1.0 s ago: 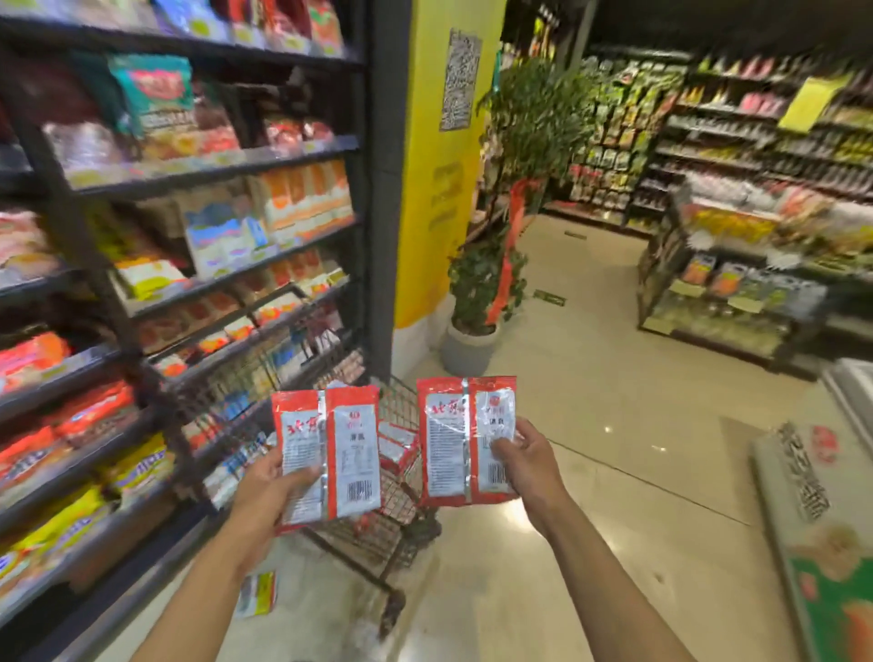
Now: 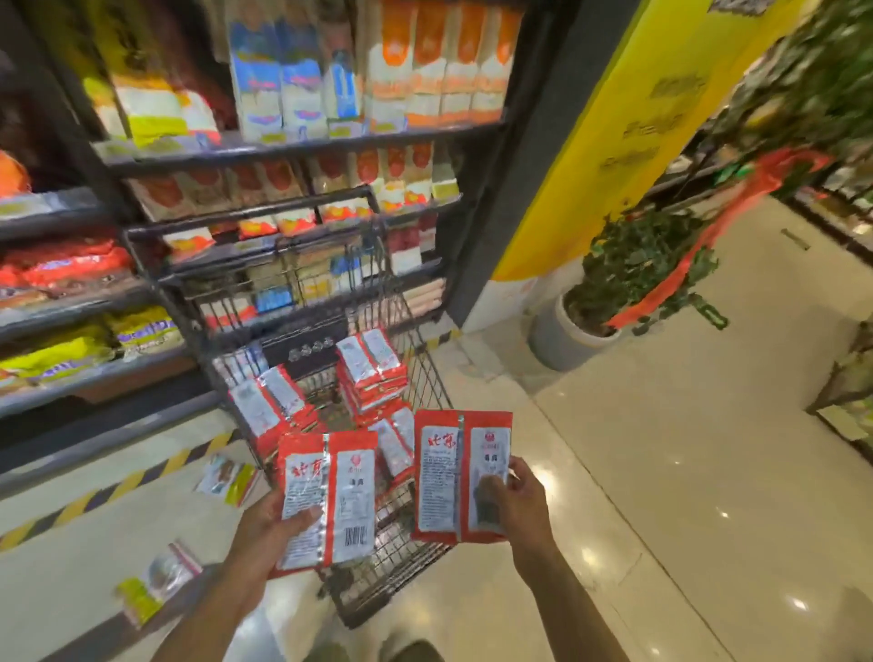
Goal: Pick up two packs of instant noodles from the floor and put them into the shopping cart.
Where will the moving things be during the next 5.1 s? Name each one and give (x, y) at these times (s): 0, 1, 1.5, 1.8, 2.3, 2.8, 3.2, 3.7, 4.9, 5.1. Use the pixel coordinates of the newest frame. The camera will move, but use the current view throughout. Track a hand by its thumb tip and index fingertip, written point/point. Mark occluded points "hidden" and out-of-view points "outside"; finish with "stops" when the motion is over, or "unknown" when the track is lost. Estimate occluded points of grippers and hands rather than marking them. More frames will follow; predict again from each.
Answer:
red and silver noodle pack: (327, 500) (319, 477) (315, 477) (323, 475) stops
red and silver noodle pack: (462, 476) (395, 431) (399, 428) (397, 437) stops
white and yellow noodle pack: (160, 583) (160, 583) (160, 583) (160, 583) (160, 583) (160, 583) (160, 583) (160, 583) (154, 581) (134, 581)
white and yellow noodle pack: (228, 479) (228, 479) (228, 479) (228, 479) (228, 479) (228, 479) (228, 479) (228, 479) (214, 487) (207, 502)
left hand: (323, 513)/(316, 487) (328, 466)/(290, 461) (344, 470)/(317, 453) (335, 461)/(299, 435) (127, 593)/(66, 563) outside outside (73, 517)/(46, 487) (160, 577)/(155, 555) (149, 572)/(133, 570)
right hand: (482, 473)/(484, 465) (394, 410)/(399, 404) (386, 452)/(391, 422) (379, 440)/(386, 401) (235, 515)/(252, 442) outside/(69, 557) (38, 590)/(77, 498) (125, 484)/(140, 441) (205, 499)/(228, 485) (199, 514)/(221, 502)

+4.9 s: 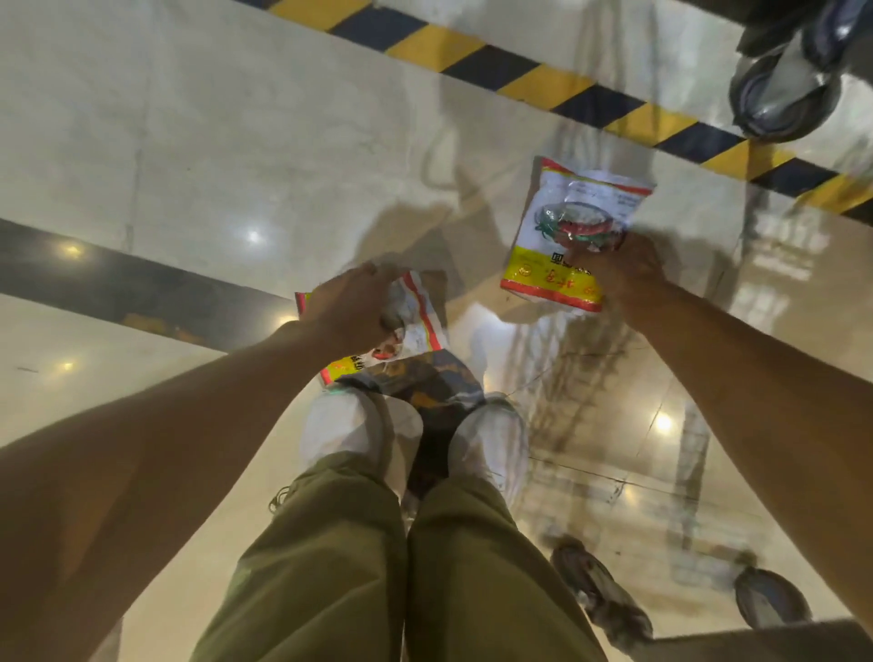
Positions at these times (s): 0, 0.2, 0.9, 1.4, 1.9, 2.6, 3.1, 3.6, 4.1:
white and yellow noodle pack: (378, 328) (351, 310) hidden hidden hidden hidden hidden hidden hidden
white and yellow noodle pack: (574, 235) (551, 261) hidden hidden hidden hidden hidden hidden hidden
left hand: (388, 322)/(402, 266) (382, 314)/(358, 272) unknown
right hand: (551, 251)/(585, 247) (529, 283)/(560, 279) unknown

